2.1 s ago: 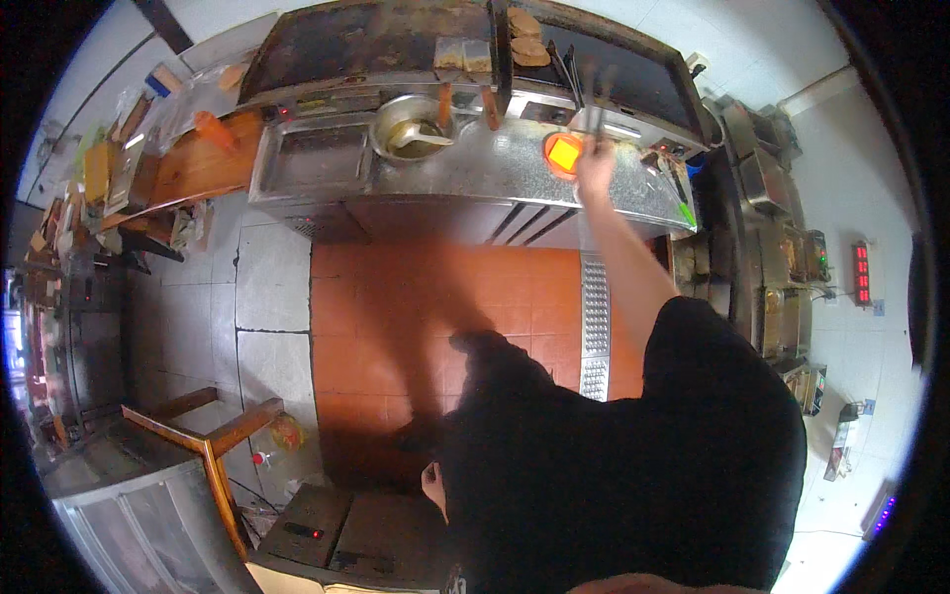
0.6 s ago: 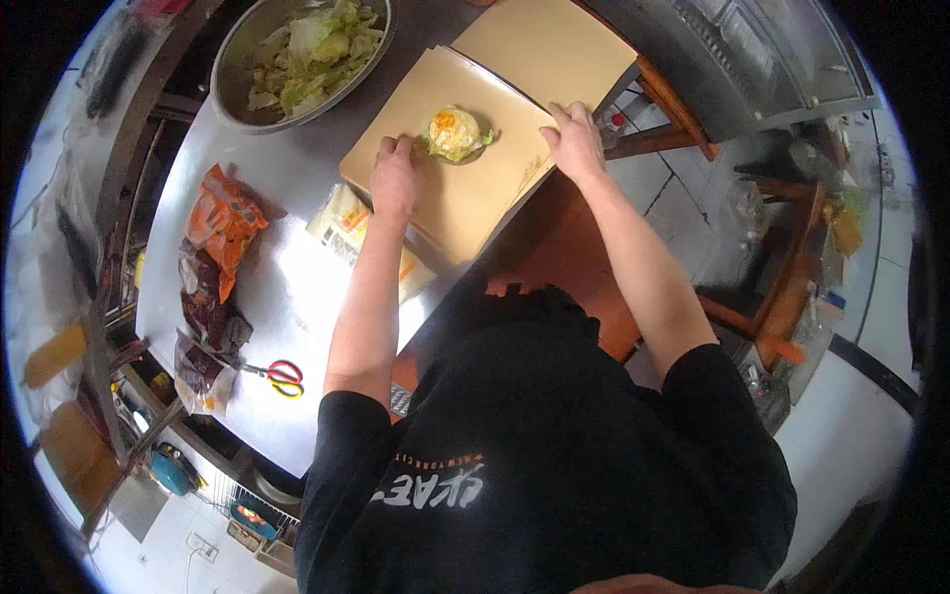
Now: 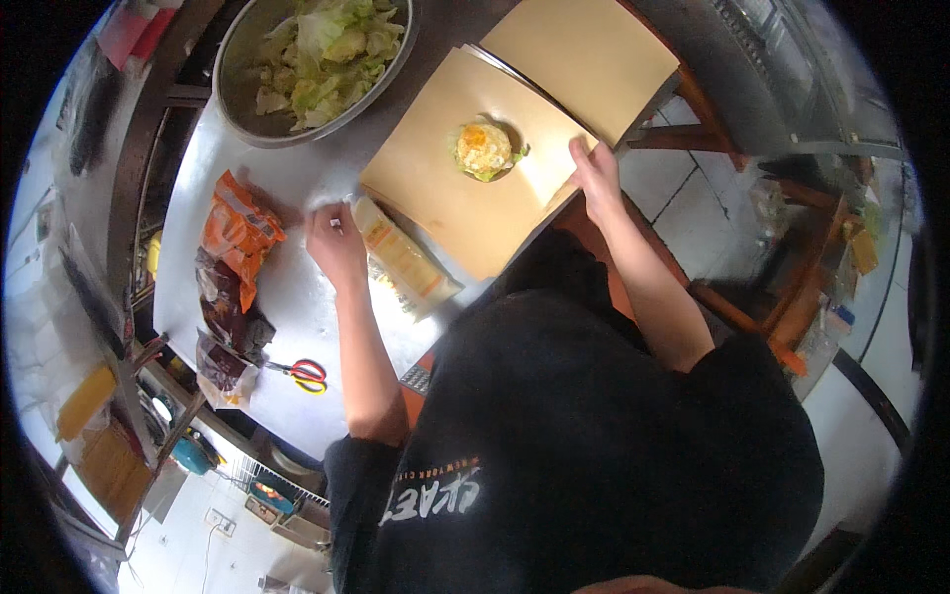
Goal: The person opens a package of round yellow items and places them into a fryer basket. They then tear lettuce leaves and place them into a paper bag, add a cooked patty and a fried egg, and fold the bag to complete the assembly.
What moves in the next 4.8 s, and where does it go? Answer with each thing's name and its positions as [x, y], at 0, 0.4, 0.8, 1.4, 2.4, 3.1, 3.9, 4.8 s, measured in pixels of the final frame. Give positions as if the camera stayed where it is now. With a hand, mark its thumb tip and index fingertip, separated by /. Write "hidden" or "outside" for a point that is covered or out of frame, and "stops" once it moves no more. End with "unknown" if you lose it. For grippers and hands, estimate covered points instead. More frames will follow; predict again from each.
brown wrapping paper sheet: [472, 171] [473, 159] [478, 167] [472, 126] [487, 158] [485, 147] [470, 138] [466, 111]
left hand: [345, 206]/[338, 208] [426, 205]/[456, 214] [416, 177]/[398, 162] [497, 155]/[469, 126] [473, 198]/[491, 161] [496, 204]/[499, 162] [496, 202]/[488, 189] [487, 149]/[465, 124]
right hand: [567, 140]/[567, 138] [522, 189]/[510, 197] [553, 132]/[551, 147] [497, 146]/[476, 131] [522, 159]/[515, 138] [516, 180]/[506, 158] [512, 170]/[524, 160] [493, 133]/[476, 113]

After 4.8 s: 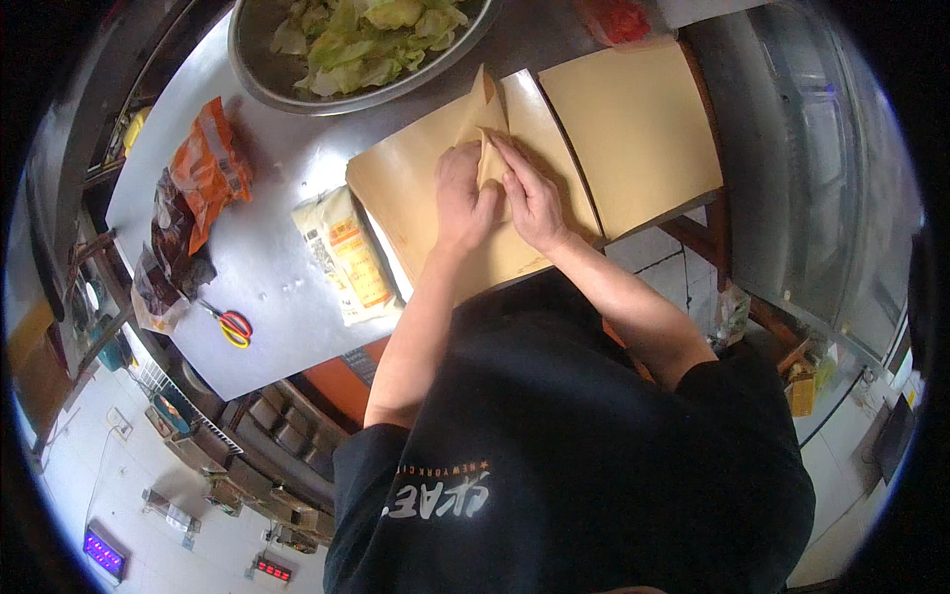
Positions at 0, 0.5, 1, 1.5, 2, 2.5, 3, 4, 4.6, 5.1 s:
brown wrapping paper sheet: [488, 134] [487, 162] [483, 188] [502, 215] [497, 204] [500, 209] [496, 196] [499, 183] [557, 246] [630, 383]
left hand: [491, 181]/[482, 145] [484, 173]/[467, 162] [485, 168]/[487, 149] [485, 218]/[504, 164] [488, 219]/[515, 190] [493, 218]/[513, 188] [495, 210]/[515, 178] [499, 210]/[507, 158] [559, 224]/[539, 79] unknown
right hand: [505, 171]/[498, 141] [487, 144]/[499, 126] [513, 187]/[494, 183] [510, 201]/[491, 179] unknown

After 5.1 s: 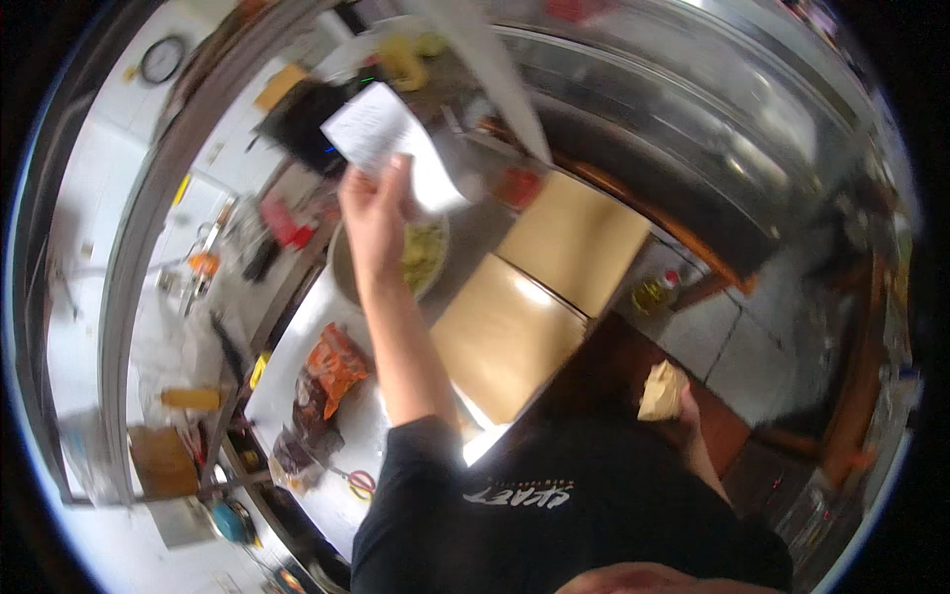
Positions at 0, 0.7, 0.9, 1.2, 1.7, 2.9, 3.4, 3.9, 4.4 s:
brown wrapping paper sheet: [662, 392] [875, 354] [880, 311] [897, 232] [836, 153] [774, 61] stops
white order receipt: [389, 143] [839, 330] [858, 295] [868, 245] [792, 99] [763, 28] [768, 31] stops
left hand: [401, 157]/[398, 147] [830, 329]/[839, 314] [850, 304]/[851, 295] [856, 245]/[860, 252] [788, 108]/[785, 108] [760, 36]/[758, 36] [766, 39]/[764, 39] stops
right hand: [689, 381]/[657, 372] [861, 374]/[850, 341] [871, 326]/[859, 312] [895, 256]/[885, 251] [835, 163]/[828, 166] [813, 105]/[822, 113] [812, 106]/[820, 115] [815, 103]/[822, 108] [818, 109]/[820, 107]

